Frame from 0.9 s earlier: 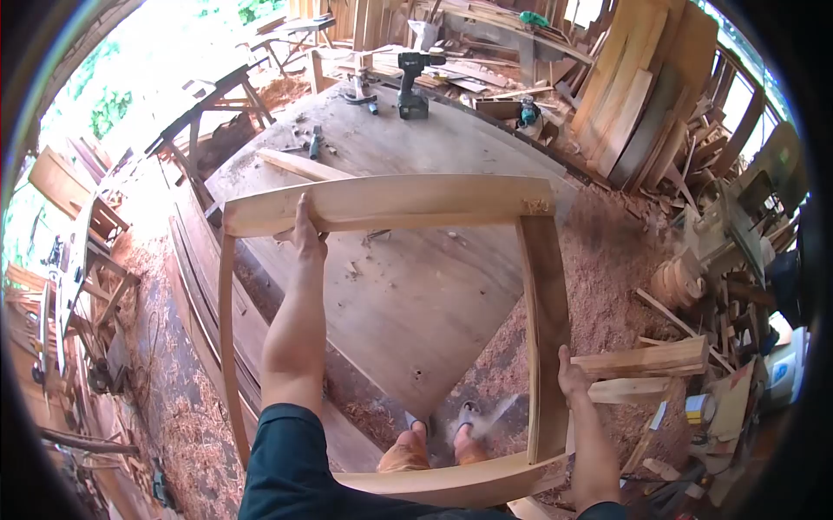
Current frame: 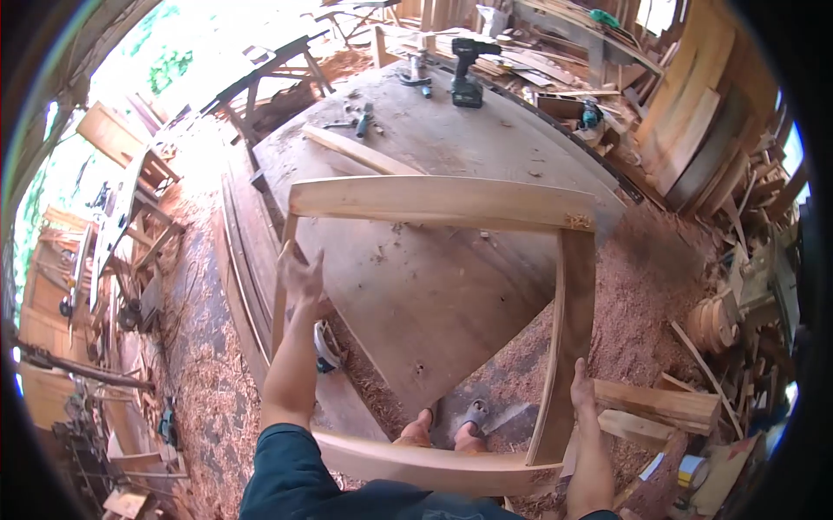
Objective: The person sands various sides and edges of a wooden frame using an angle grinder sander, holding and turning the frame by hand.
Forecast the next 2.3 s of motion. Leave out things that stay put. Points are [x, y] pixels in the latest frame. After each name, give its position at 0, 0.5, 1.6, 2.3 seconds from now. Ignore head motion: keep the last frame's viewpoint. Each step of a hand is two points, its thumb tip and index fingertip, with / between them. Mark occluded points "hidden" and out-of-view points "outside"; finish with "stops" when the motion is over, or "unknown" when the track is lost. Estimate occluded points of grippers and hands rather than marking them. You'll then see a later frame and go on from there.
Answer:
rectangular wooden frame: [432, 331] [438, 338] [398, 375] [446, 288]
left hand: [322, 251]/[287, 240] [246, 290]/[250, 296] [259, 386]/[263, 392] [290, 330]/[293, 340]
right hand: [578, 359]/[581, 379] [595, 349]/[600, 357] [576, 415]/[579, 420] [592, 266]/[602, 285]

